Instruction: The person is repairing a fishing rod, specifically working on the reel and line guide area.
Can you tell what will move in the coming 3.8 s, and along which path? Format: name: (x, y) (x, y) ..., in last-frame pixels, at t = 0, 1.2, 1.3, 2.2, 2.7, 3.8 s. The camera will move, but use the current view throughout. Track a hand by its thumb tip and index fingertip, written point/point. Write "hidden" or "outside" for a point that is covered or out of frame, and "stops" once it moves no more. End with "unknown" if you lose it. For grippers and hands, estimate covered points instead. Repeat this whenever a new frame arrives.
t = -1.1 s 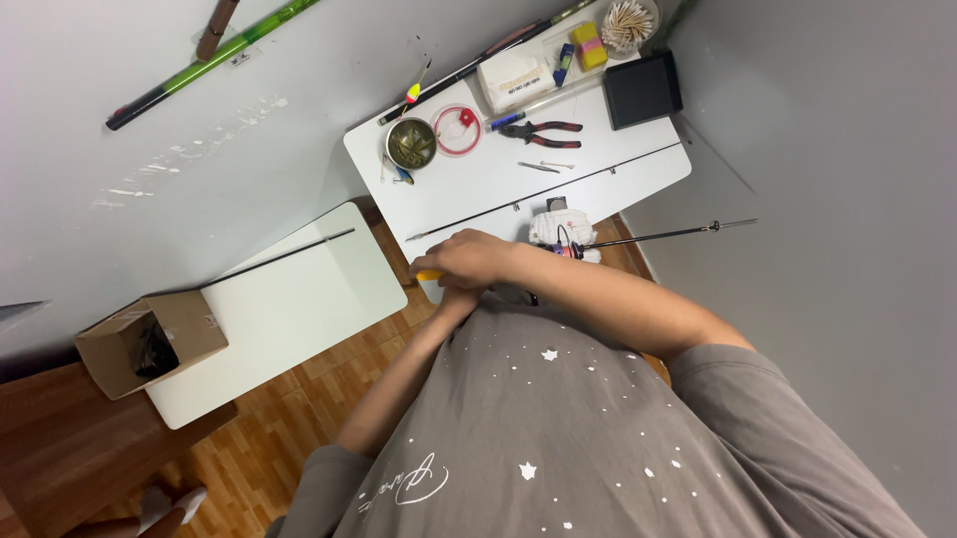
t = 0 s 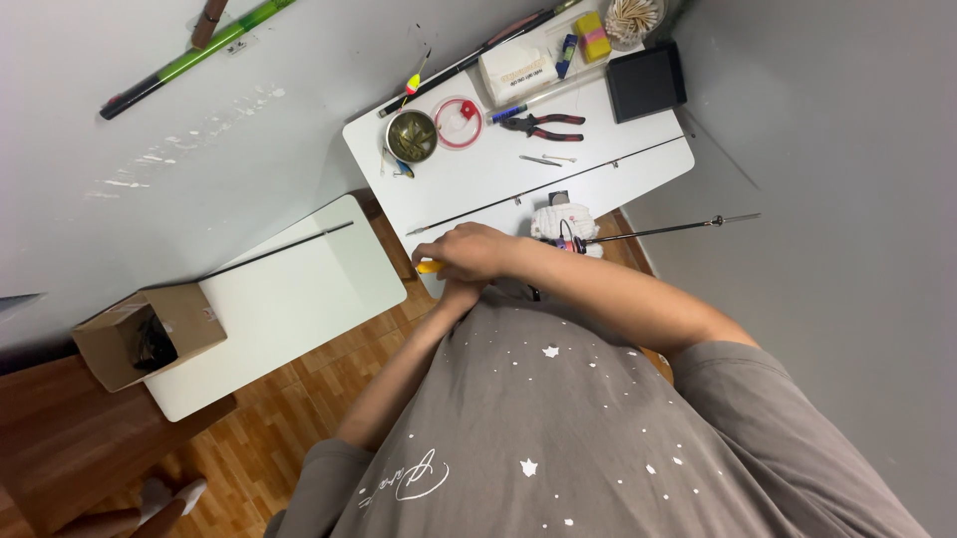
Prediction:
yellow-handled screwdriver: (434, 267) (497, 185) (512, 182) (471, 234) (472, 237) (466, 254)
left hand: (491, 270)/(488, 250) (500, 260)/(500, 258) (500, 262)/(501, 258) (452, 238)/(449, 229) (487, 244)/(488, 222) (469, 258)/(473, 255)
right hand: (444, 279)/(418, 260) (477, 201)/(489, 157) (493, 188)/(508, 148) (499, 233)/(495, 223) (495, 236)/(498, 231) (509, 262)/(510, 250)

